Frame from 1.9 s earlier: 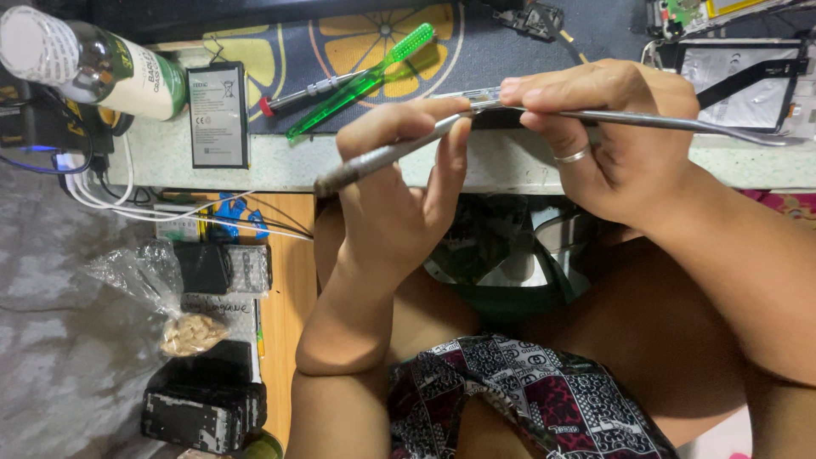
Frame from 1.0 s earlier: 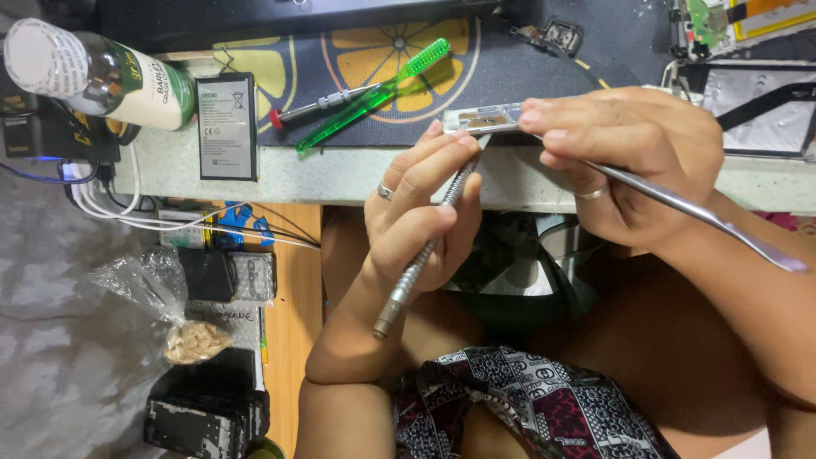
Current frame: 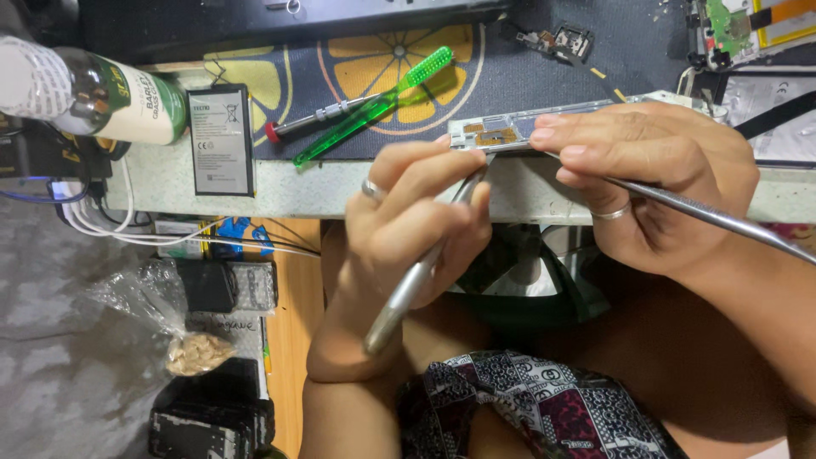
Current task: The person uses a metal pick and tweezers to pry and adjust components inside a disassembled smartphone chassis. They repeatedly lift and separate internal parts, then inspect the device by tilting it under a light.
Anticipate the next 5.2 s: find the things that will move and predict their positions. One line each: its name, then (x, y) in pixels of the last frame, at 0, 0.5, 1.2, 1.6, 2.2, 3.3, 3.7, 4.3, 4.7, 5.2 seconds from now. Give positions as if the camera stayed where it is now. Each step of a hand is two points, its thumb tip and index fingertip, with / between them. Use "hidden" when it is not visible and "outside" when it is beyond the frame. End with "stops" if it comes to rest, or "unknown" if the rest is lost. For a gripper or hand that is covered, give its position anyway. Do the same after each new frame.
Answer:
silver craft knife with ribbed handle: (423, 261) (380, 210) (404, 243) (446, 255) (426, 216) (413, 227) (430, 238) (450, 267) (437, 232) (412, 209)
long metal pry tool: (682, 205) (684, 184) (666, 170) (660, 195) (663, 201) (650, 209) (622, 263) (647, 188) (651, 183) (642, 186)
silver smartphone chassis: (542, 120) (552, 97) (556, 97) (561, 102) (565, 98) (562, 103) (568, 104) (559, 91) (561, 87) (549, 88)
left hand: (494, 185)/(455, 206) (481, 152)/(413, 162) (483, 187)/(416, 200) (516, 186)/(469, 206) (510, 164)/(482, 140) (495, 174)/(457, 179) (495, 173)/(471, 184) (503, 178)/(465, 204) (505, 165)/(473, 163) (492, 153)/(440, 145)
right hand: (569, 172)/(579, 148) (569, 143)/(589, 125) (564, 143)/(596, 123) (560, 163)/(585, 142) (557, 166)/(580, 142) (544, 170)/(564, 149) (526, 172)/(548, 160) (533, 152)/(559, 136) (535, 146)/(555, 131) (532, 146)/(548, 138)

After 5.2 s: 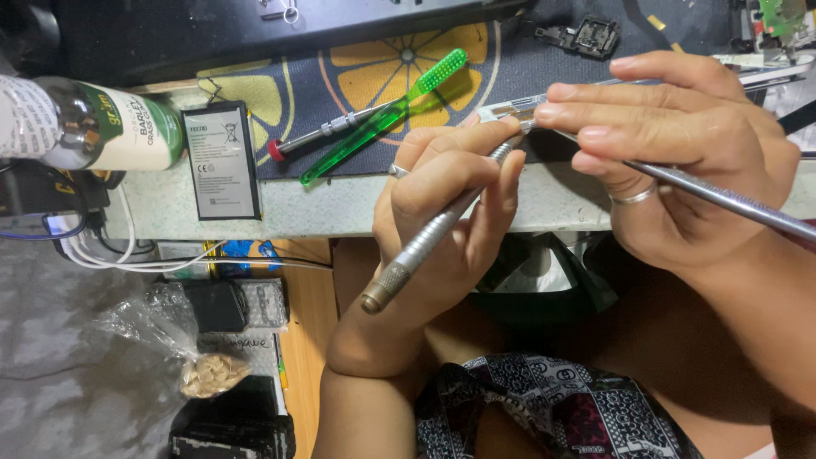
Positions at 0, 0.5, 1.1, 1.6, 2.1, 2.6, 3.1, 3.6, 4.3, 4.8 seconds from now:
silver craft knife with ribbed handle: (442, 223) (478, 278) (485, 243) (455, 259) (506, 261) (479, 236) (450, 235) (428, 232) (467, 254) (508, 247)
long metal pry tool: (701, 190) (705, 203) (716, 190) (711, 199) (715, 202) (714, 206) (706, 239) (740, 209) (727, 192) (744, 201)
silver smartphone chassis: (593, 87) (604, 89) (614, 86) (553, 104) (551, 106) (551, 102) (646, 66) (633, 79) (600, 86) (621, 84)
left hand: (525, 158)/(475, 155) (535, 180)/(508, 192) (536, 158)/(513, 152) (525, 174)/(490, 195) (541, 172)/(530, 168) (533, 156)/(512, 151) (536, 159)/(498, 147) (516, 165)/(475, 165) (529, 158)/(494, 163) (537, 152)/(529, 153)
right hand: (571, 149)/(589, 140) (573, 157)/(606, 139) (575, 150)/(603, 133) (568, 153)/(608, 134) (565, 151)/(600, 133) (556, 153)/(593, 136) (562, 147)/(594, 130) stops

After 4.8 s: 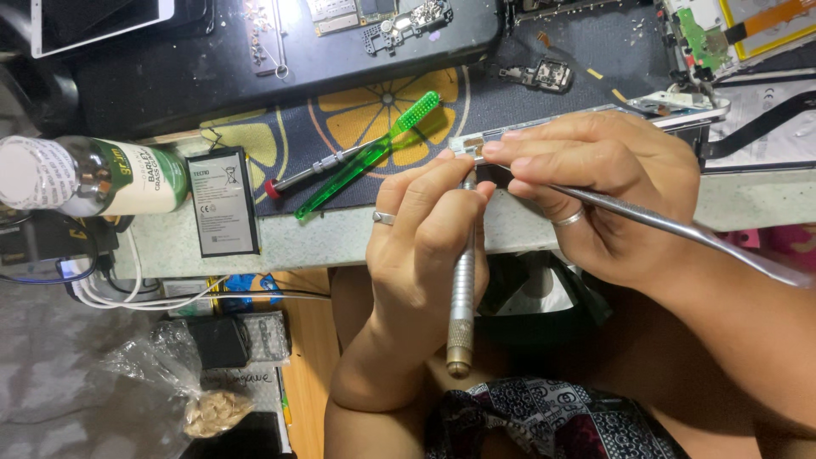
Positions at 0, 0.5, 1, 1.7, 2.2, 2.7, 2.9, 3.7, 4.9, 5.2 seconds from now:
silver craft knife with ribbed handle: (464, 268) (431, 260) (412, 277) (457, 268) (455, 262) (423, 258) (411, 256) (362, 269) (406, 279) (404, 273)
long metal pry tool: (650, 218) (643, 228) (637, 228) (633, 238) (631, 248) (628, 246) (636, 236) (630, 222) (622, 211) (623, 214)
silver smartphone chassis: (542, 126) (546, 126) (537, 129) (551, 129) (567, 122) (565, 122) (558, 122) (536, 126) stops
left hand: (487, 183)/(469, 187) (482, 186)/(456, 185) (474, 192)/(437, 200) (484, 187)/(470, 188) (482, 186)/(464, 188) (479, 186)/(449, 186) (474, 187)/(438, 185) (444, 199)/(418, 210) (468, 198)/(433, 206) (469, 188)/(437, 195)
right hand: (503, 183)/(529, 162) (505, 188)/(534, 165) (499, 188)/(528, 171) (498, 197)/(526, 174) (507, 206)/(526, 177) (500, 207)/(525, 177) (505, 196)/(532, 175) (505, 186)/(530, 171) stops

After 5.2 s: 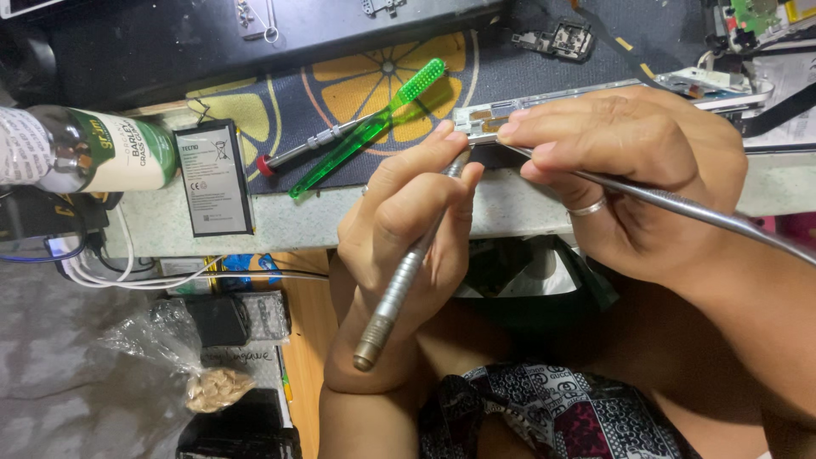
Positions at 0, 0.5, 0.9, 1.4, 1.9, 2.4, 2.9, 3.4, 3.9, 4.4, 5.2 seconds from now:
silver craft knife with ribbed handle: (411, 261) (361, 220) (343, 212) (358, 221) (367, 227) (390, 275) (417, 277) (407, 259) (400, 235) (401, 223) (361, 205)
long metal pry tool: (663, 199) (661, 200) (654, 192) (652, 198) (677, 211) (671, 193) (671, 207) (671, 231) (675, 243) (670, 239) (654, 197)
silver smartphone chassis: (567, 97) (566, 97) (557, 98) (554, 103) (572, 98) (569, 98) (576, 98) (589, 99) (585, 97) (570, 103) (490, 126)
left hand: (482, 167)/(447, 176) (458, 154)/(416, 162) (451, 157)/(404, 162) (446, 168)/(403, 167) (457, 175)/(417, 173) (472, 202)/(425, 211) (489, 188)/(451, 199) (487, 181)/(449, 188) (490, 175)/(452, 177) (488, 166)/(453, 167) (459, 167)/(419, 162)
right hand: (521, 164)/(551, 146) (521, 163)/(550, 145) (524, 163)/(547, 147) (519, 162)/(548, 148) (522, 165)/(553, 151) (528, 166)/(556, 143) (526, 172)/(562, 154) (526, 181)/(557, 164) (526, 187)/(567, 166) (535, 190)/(567, 166) (528, 162)/(547, 143)

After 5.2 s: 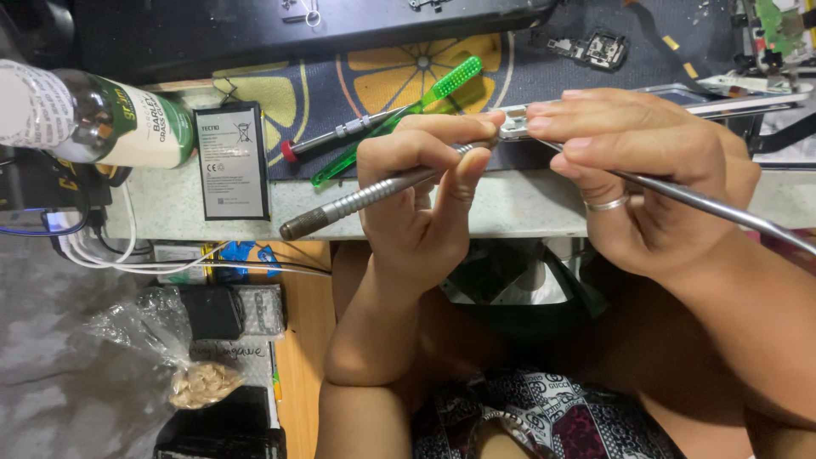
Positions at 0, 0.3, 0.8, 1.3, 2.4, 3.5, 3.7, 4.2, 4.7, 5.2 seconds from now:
silver craft knife with ribbed handle: (385, 189) (383, 189) (371, 159) (365, 146) (356, 119) (368, 142) (377, 131) (394, 121) (362, 112) (359, 124)
long metal pry tool: (682, 194) (666, 185) (660, 169) hidden hidden hidden hidden hidden hidden hidden
silver smartphone chassis: (523, 119) (514, 118) (508, 117) (510, 108) (507, 94) (504, 100) (503, 105) (504, 103) stops
left hand: (486, 158)/(448, 150) (477, 156)/(440, 153) (464, 145)/(423, 137) (456, 129)/(416, 126) (459, 108)/(411, 105) (478, 110)/(433, 108) (480, 107)/(438, 106) (482, 94)/(452, 101) (440, 101)/(403, 102) (432, 109)/(397, 112)
right hand: (559, 155)/(580, 138) (551, 154)/(571, 138) (547, 144)/(567, 125) unknown

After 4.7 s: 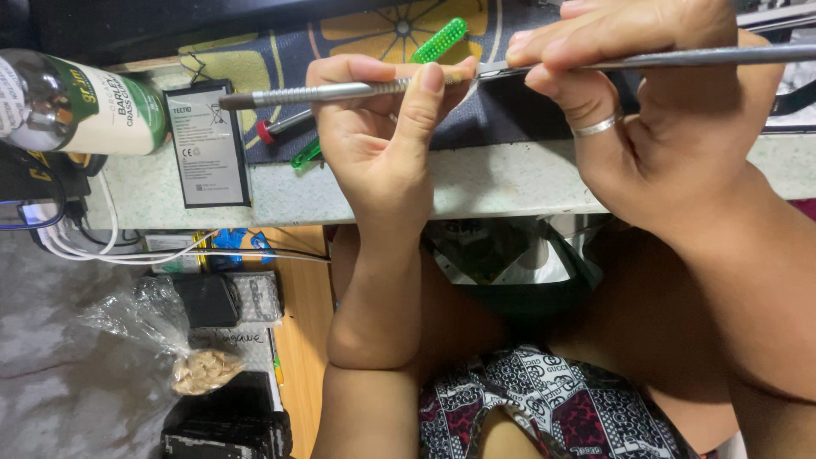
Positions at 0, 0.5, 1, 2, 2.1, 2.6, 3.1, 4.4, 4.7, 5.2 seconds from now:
silver craft knife with ribbed handle: (344, 91) (342, 104) (332, 107) (337, 107) (336, 107) (336, 108) (338, 110) (356, 146) (285, 157) (332, 132)
left hand: (429, 75)/(389, 78) (421, 84)/(383, 89) (432, 82)/(385, 90) (443, 81)/(390, 89) (443, 81)/(391, 90) (442, 80)/(391, 88) (439, 81)/(391, 86) (451, 106)/(399, 111) (359, 117)/(314, 121) (424, 108)/(375, 108)

